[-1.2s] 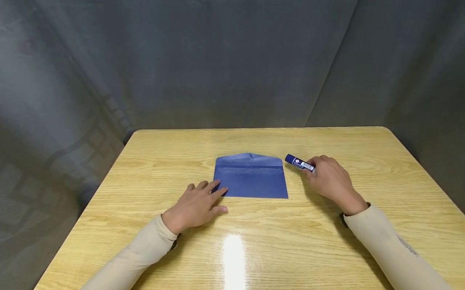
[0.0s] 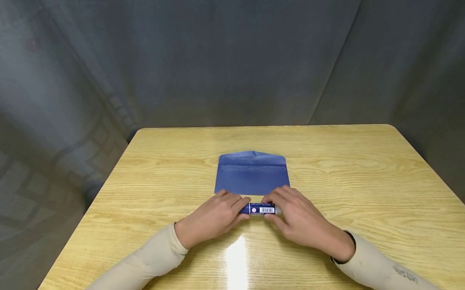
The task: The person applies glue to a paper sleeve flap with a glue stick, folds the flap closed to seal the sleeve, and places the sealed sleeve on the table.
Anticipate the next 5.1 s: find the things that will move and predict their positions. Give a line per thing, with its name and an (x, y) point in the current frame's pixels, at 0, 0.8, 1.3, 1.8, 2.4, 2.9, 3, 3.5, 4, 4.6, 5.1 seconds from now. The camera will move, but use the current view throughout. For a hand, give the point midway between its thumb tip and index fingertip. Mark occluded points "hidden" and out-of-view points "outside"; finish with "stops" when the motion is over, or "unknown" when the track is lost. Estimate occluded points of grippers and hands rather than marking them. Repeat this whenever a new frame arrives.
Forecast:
blue and white glue stick: (264, 209) (264, 210) (265, 206) (269, 199) (270, 199) (269, 200) (269, 200) (269, 198) (263, 205) (261, 206) (256, 198)
dark blue glue stick cap: (246, 209) (246, 209) (243, 207) (234, 192) (208, 176) (199, 184) stops
left hand: (251, 211) (251, 213) (249, 209) (240, 194) (212, 180) (204, 189) (204, 187) (223, 190) (254, 210) (257, 210) (253, 203)
right hand: (267, 212) (264, 214) (267, 210) (271, 201) (271, 202) (271, 204) (271, 204) (271, 202) (265, 208) (262, 209) (269, 200)

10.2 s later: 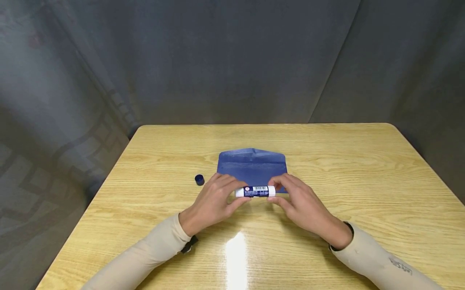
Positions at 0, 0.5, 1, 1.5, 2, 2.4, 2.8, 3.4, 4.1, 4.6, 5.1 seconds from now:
blue and white glue stick: (256, 192) (257, 194) (251, 195) (256, 204) (258, 208) (258, 207) (259, 205) (261, 201) (243, 176) (225, 163) (224, 165)
left hand: (252, 196) (252, 197) (253, 201) (258, 210) (258, 210) (258, 210) (258, 208) (240, 198) (239, 211) stops
right hand: (272, 195) (274, 196) (265, 203) (258, 210) (257, 212) (257, 212) (259, 209) (260, 207) (241, 178) (223, 163) (222, 168)

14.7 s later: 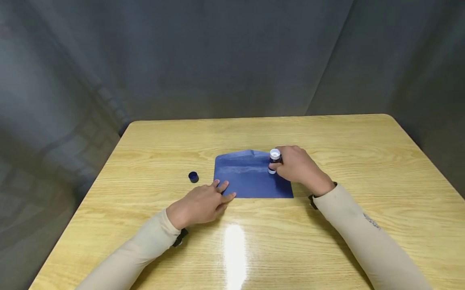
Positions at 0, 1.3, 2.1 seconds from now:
blue and white glue stick: hidden (251, 159) (284, 158)

